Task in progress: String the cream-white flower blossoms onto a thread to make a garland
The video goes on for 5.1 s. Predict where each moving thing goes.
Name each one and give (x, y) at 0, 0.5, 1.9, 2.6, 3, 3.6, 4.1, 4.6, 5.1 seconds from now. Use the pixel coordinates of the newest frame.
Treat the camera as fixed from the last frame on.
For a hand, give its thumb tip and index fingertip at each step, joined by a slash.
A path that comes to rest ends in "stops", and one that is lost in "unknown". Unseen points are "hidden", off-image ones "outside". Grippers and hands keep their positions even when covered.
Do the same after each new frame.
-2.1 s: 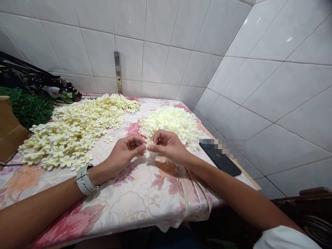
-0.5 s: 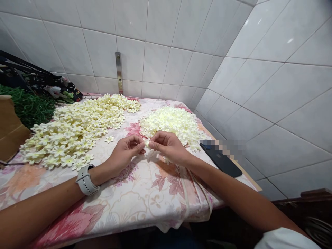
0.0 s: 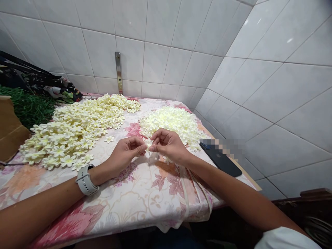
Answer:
cream-white blossom: (109, 139) (109, 139) (109, 139) (109, 138) (109, 137) (143, 151) (140, 154) (143, 154) (142, 152)
left hand: (151, 146)/(144, 150) (149, 142)/(141, 145) (150, 145)/(142, 152) (138, 134)/(140, 130) (111, 145)/(114, 139) (147, 146)/(144, 152) (147, 147)/(142, 152) (139, 153)/(139, 158) (147, 147)/(143, 147)
right hand: (148, 153)/(153, 141) (155, 137)/(156, 131) (152, 144)/(156, 141) (160, 132)/(159, 126) (146, 153)/(143, 143) (142, 147)/(149, 152) (142, 149)/(151, 154) (143, 155)/(154, 158) (145, 153)/(142, 149)

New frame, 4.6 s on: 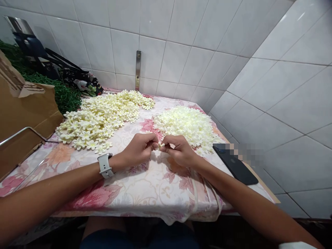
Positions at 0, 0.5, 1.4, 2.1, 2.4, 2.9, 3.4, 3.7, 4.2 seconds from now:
cream-white blossom: (159, 146) (158, 144) (160, 147) (158, 141) (160, 145) (157, 144) (159, 139) (157, 140) (160, 145)
left hand: (153, 146)/(153, 150) (162, 140)/(158, 141) (162, 145)/(156, 148) (158, 142)/(156, 146) (157, 146)/(157, 149) (163, 138)/(152, 135) (165, 145)/(156, 146) (164, 148)/(156, 147) (164, 149)/(157, 147)
right hand: (157, 148)/(167, 152) (160, 146)/(157, 142) (163, 149)/(165, 151) (160, 140)/(160, 143) (158, 141)/(163, 146) (157, 143)/(158, 143) (158, 144)/(164, 144) stops

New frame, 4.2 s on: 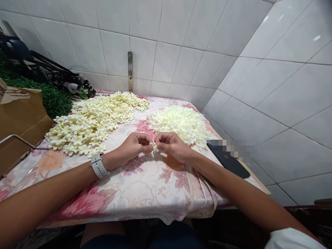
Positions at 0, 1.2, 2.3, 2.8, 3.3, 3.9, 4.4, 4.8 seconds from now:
cream-white blossom: (154, 146) (151, 144) (152, 142) (154, 141) (153, 147) (153, 139) (153, 143) (153, 147)
left hand: (158, 149)/(151, 148) (152, 140)/(151, 144) (157, 145)/(151, 146) stops
right hand: (154, 145)/(158, 146) (151, 143)/(157, 144) (154, 141)/(157, 144) (154, 140)/(158, 145) (152, 144)/(157, 147) (154, 138)/(156, 139) (153, 142)/(158, 144) (151, 143)/(156, 145)

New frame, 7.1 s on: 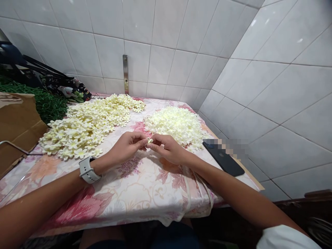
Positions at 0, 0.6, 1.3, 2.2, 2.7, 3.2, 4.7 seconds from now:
left hand: (150, 141)/(148, 148) (155, 147)/(150, 152) (153, 139)/(149, 145) (150, 135)/(142, 140) (150, 136)/(143, 141) (152, 138)/(144, 143) (151, 146)/(148, 142)
right hand: (149, 145)/(156, 150) (151, 147)/(158, 153) (148, 143)/(153, 144) (154, 132)/(158, 137) (157, 130)/(158, 131) (162, 129)/(168, 124) (161, 141)/(167, 135)

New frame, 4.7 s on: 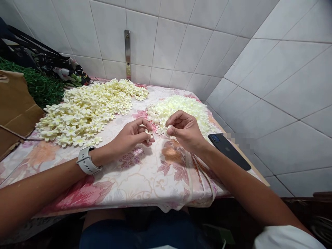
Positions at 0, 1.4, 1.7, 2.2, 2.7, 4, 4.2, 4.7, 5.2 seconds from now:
cream-white blossom: (150, 134) (149, 129) (152, 135) (154, 134) (157, 136) (153, 131) (155, 131) (159, 135) (154, 134)
left hand: (154, 136)/(151, 132) (154, 130)/(154, 123) (156, 133)/(151, 134) (160, 138)/(155, 136) (159, 135)/(152, 143) (156, 128)/(151, 136) (158, 131)/(155, 137) (160, 139)/(157, 141) (156, 132)/(153, 136)
right hand: (165, 131)/(172, 125) (162, 122)/(164, 122) (151, 138)/(156, 133) (153, 132)/(156, 134) (150, 143)/(158, 137) (154, 132)/(156, 129) (155, 131)/(156, 130) (152, 137)/(163, 137) (155, 137)/(156, 134)

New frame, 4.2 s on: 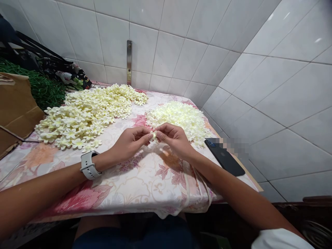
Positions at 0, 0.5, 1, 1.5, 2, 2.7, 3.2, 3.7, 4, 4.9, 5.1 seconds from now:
cream-white blossom: (154, 136) (158, 139) (154, 138) (156, 139) (154, 140) (154, 139) (154, 139) (152, 134) (153, 136) (152, 136) (145, 138)
left hand: (157, 136)/(154, 141) (160, 143)/(157, 145) (156, 136)/(153, 140) (158, 140)/(154, 143) (157, 138)/(154, 142) (157, 137)/(152, 141) (157, 136)/(151, 139) (154, 133)/(146, 135) (156, 136)/(148, 137) (154, 136)/(147, 137) (150, 136)/(144, 137)
right hand: (154, 135)/(155, 134) (152, 141)/(162, 141) (154, 141)/(155, 139) (156, 141)/(157, 143) (153, 142)/(157, 140) (153, 140)/(158, 138) (159, 129)/(161, 132) (165, 125)/(170, 123) (167, 122)/(168, 121) (159, 138)/(166, 127) (158, 139)/(164, 134)

